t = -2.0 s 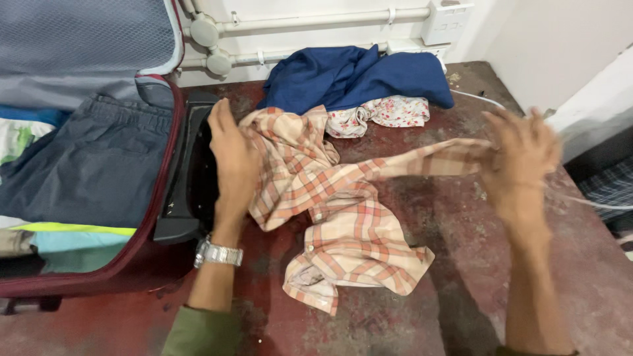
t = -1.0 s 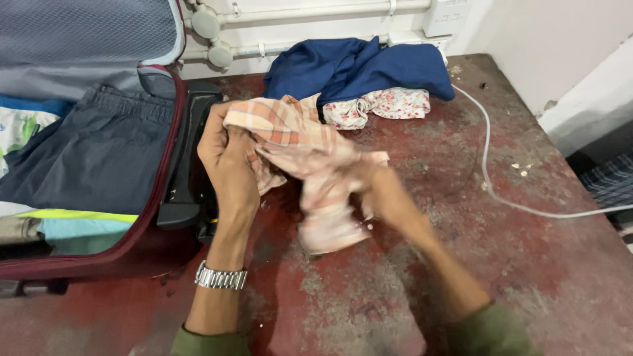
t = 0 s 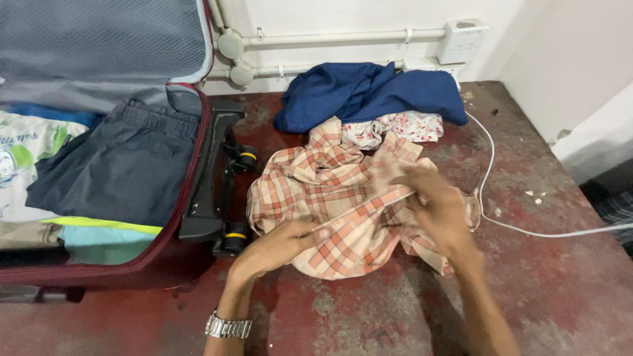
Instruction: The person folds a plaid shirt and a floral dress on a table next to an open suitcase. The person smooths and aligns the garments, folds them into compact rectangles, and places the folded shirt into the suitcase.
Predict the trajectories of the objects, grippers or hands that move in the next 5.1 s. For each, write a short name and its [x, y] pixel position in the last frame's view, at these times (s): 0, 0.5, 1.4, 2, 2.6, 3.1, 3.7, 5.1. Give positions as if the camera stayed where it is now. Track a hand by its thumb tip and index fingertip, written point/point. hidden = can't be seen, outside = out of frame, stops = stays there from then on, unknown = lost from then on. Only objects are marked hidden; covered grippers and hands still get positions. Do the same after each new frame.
orange and cream plaid shirt: [351, 203] [349, 224] [371, 215] [367, 211] [369, 214] [365, 218] [358, 187] [376, 200]
left hand: [327, 232]/[324, 242] [310, 230]/[306, 248] [322, 204]/[310, 180] [318, 202]/[309, 179] [313, 211]/[314, 190] [273, 173]/[275, 144] [277, 181]/[267, 149] [278, 231]/[289, 219]
right hand: [403, 205]/[395, 186] [413, 229]/[404, 215] [428, 176]/[430, 150] [412, 168]/[417, 145] [418, 213]/[430, 190] [361, 184]/[363, 159] [366, 176]/[373, 149] [371, 249]/[368, 229]

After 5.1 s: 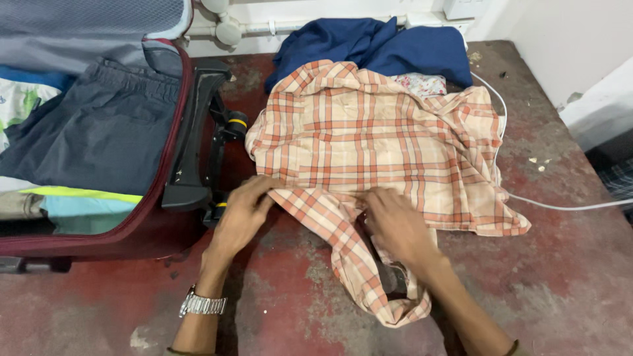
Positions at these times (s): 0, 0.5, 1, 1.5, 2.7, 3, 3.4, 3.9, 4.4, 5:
orange and cream plaid shirt: [376, 163] [374, 164] [370, 148] [372, 149] [380, 151] [377, 155] [376, 155] [375, 156] [390, 144] [395, 151]
left hand: [274, 195]/[284, 183] [277, 209]/[283, 200] [279, 164]/[277, 158] [276, 167]/[274, 161] [394, 210]/[397, 190] [374, 205]/[376, 197] [389, 208]/[393, 199] [492, 166]/[493, 159] [509, 122]/[514, 117] [440, 196]/[447, 168]
right hand: [370, 215]/[368, 194] [439, 221]/[430, 209] [427, 173]/[436, 162] [468, 206]/[460, 183] [503, 219]/[501, 218] [542, 194]/[527, 189] [544, 224]/[541, 218] [523, 209]/[516, 220] [536, 211]/[537, 214] [546, 213]/[542, 215]

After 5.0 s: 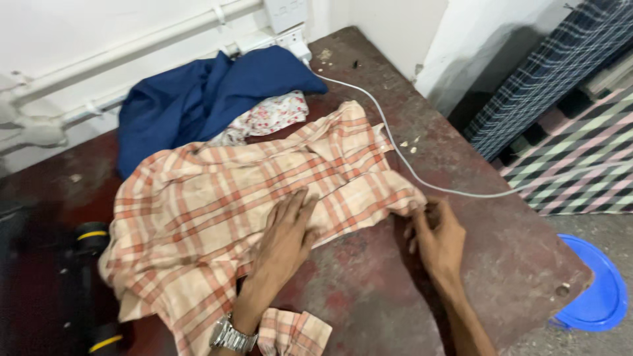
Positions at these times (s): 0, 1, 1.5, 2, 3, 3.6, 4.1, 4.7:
orange and cream plaid shirt: [252, 198] [241, 193] [247, 203] [245, 200] [254, 192] [271, 183] [253, 186] [260, 188]
left hand: [316, 224]/[312, 192] [313, 227]/[305, 194] [317, 230]/[310, 197] [315, 226]/[308, 194] [346, 123]/[343, 107] [326, 52]/[327, 47] [334, 118]/[334, 106] [340, 166]/[330, 140]
right hand: [414, 202]/[415, 201] [376, 232]/[377, 225] [373, 228]/[370, 200] [364, 224]/[362, 200] [392, 114]/[390, 104] [373, 150]/[379, 150] [387, 140]/[389, 131] [399, 146]/[400, 144]

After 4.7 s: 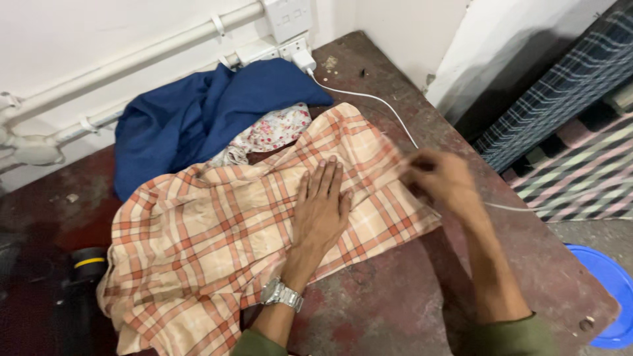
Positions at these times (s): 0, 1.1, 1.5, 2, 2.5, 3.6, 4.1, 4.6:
orange and cream plaid shirt: [267, 218] [271, 220] [271, 221] [260, 228] [257, 229] [254, 245] [244, 262] [234, 264]
left hand: [349, 192]/[337, 164] [352, 193]/[327, 165] [351, 192]/[328, 163] [330, 213]/[320, 190] [330, 228]/[317, 196] [192, 321]/[159, 300] [133, 337]/[139, 307] [191, 313]/[163, 274]
right hand: [410, 170]/[411, 166] [398, 186]/[415, 164] [421, 173]/[426, 157] [387, 201]/[384, 175] [368, 197]/[376, 167] [293, 241]/[285, 204] outside [236, 170]/[240, 152]

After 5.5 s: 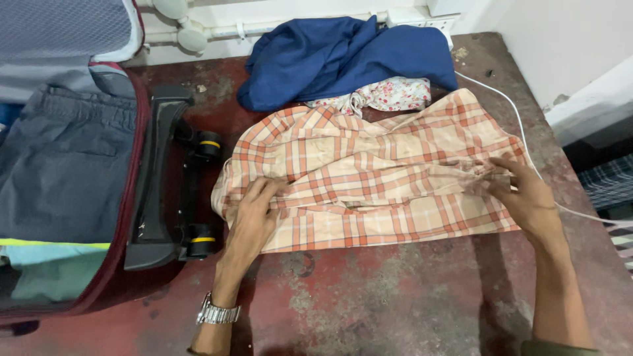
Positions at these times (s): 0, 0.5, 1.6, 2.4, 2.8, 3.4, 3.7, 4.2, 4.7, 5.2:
orange and cream plaid shirt: [371, 178] [375, 182] [374, 186] [369, 193] [376, 192] [371, 197] [372, 195] [375, 197] [381, 195] [382, 196]
left hand: [283, 209]/[289, 187] [268, 243]/[283, 215] [290, 198]/[275, 167] [274, 172]/[272, 167] [285, 193]/[285, 173] [282, 195]/[282, 177] [281, 190]/[285, 175] [271, 192]/[286, 181] [252, 182]/[257, 177] [254, 157]/[262, 161]
right hand: [488, 185]/[494, 159] [510, 205]/[506, 176] [449, 170]/[449, 150] [481, 152]/[484, 142] [384, 148]/[377, 137] [340, 121]/[332, 106] [442, 133]/[443, 115] [456, 216]/[464, 182] [460, 200]/[473, 187] [446, 143]/[435, 115]

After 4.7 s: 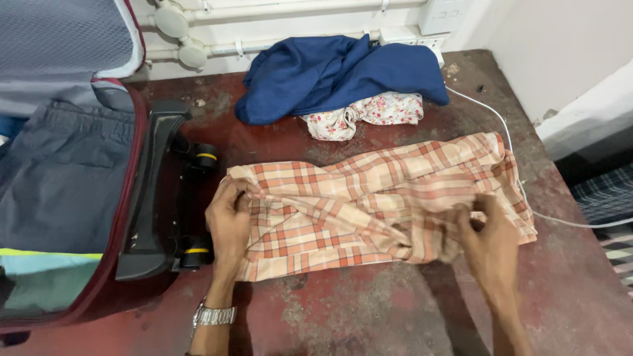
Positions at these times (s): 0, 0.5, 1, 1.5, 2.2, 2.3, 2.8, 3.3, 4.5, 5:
left hand: [249, 194]/[254, 189] [251, 169]/[259, 174] [253, 169]/[253, 163] [262, 174]/[239, 148] [365, 179]/[375, 170] [366, 184]/[374, 175] [373, 180]/[364, 152] [355, 178]/[357, 160] [286, 149]/[285, 149] [282, 142]/[284, 147]
right hand: [453, 213]/[466, 200] [439, 157]/[428, 129] [427, 158]/[428, 131] [427, 172]/[433, 146] [501, 158]/[505, 158] [502, 161]/[506, 157] [467, 155]/[475, 134] [465, 179]/[465, 156] [534, 192]/[532, 178] [533, 188]/[536, 180]

